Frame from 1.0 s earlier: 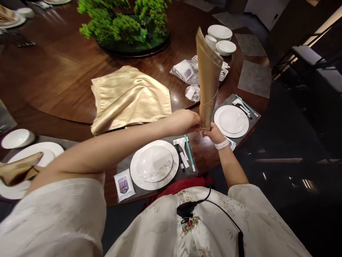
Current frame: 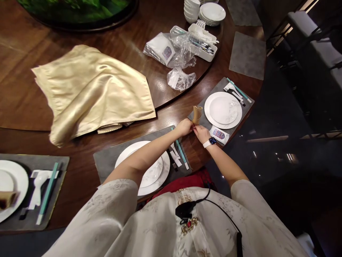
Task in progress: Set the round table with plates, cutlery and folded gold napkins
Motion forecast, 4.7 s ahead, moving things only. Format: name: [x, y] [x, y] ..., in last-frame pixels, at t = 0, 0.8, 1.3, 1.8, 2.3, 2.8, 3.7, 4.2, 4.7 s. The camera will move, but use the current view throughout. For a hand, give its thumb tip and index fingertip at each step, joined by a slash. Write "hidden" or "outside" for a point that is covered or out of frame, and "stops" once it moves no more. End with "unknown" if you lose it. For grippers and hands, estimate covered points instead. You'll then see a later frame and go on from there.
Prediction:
rolled gold napkin: [197, 116] [197, 118] [202, 116] [197, 117] [194, 117] [196, 121] [196, 130] [200, 125] [99, 63]
left hand: [191, 129]/[192, 130] [193, 127]/[191, 128] [192, 128]/[193, 129] [192, 128]/[192, 129] [193, 128]/[192, 130] [193, 128]/[192, 130] [192, 130]/[194, 130] [191, 132]/[191, 134] [168, 145]/[171, 137]
right hand: [194, 129]/[194, 129] [194, 128]/[193, 128] [195, 127]/[194, 129] [195, 130]/[194, 128] [194, 129]/[194, 129] [196, 128]/[195, 129] [197, 131]/[194, 131] [193, 134]/[192, 127] [166, 146]/[171, 127]

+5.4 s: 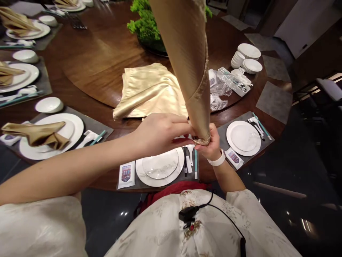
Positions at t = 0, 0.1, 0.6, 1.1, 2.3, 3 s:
rolled gold napkin: [188, 61] [186, 61] [150, 63] [219, 63] [146, 105] [161, 144]
left hand: [194, 143]/[195, 136] [194, 144]/[193, 138] [194, 154]/[194, 149] [197, 155]/[192, 131] [160, 142]/[155, 129] [139, 143]/[125, 121]
right hand: [187, 150]/[196, 131] [188, 148]/[195, 131] [186, 157]/[190, 134] [201, 153]/[181, 143] [146, 159]/[152, 147] [150, 162]/[155, 155]

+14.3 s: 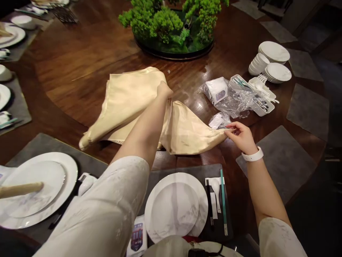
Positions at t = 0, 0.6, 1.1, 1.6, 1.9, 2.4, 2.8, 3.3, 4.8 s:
gold satin napkin: [184, 131] [180, 122] [177, 123] [175, 123] [176, 123] [176, 116] [180, 126] [180, 128] [181, 125]
right hand: [224, 131]/[225, 127] [184, 95]/[186, 91] [183, 100]/[182, 96] [180, 101]/[178, 97] [196, 130]/[192, 128] [196, 121]/[196, 122] [200, 128]/[200, 126] [181, 130]/[180, 120] [191, 128]/[191, 125]

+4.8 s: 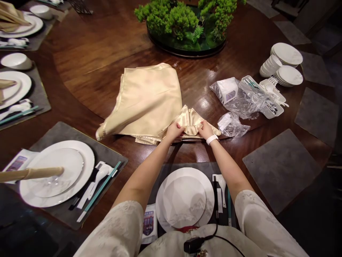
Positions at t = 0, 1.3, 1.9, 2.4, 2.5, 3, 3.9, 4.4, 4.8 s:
gold satin napkin: [191, 123] [190, 124] [190, 125] [190, 127] [189, 127] [193, 120] [191, 120] [184, 124] [185, 128]
left hand: [185, 129]/[181, 127] [179, 132]/[180, 132] [193, 102]/[197, 101] [200, 127]/[197, 127] [200, 128]/[197, 128] [199, 122]/[197, 122] [194, 129]/[193, 127] [192, 136]/[191, 134] [195, 139]/[195, 139]
right hand: [200, 127]/[200, 123] [187, 137]/[182, 130] [192, 117]/[193, 114] [199, 142]/[198, 133] [197, 145]/[195, 136] [197, 136]/[195, 135] [200, 112]/[202, 110] [193, 135]/[191, 134] [196, 138]/[196, 137]

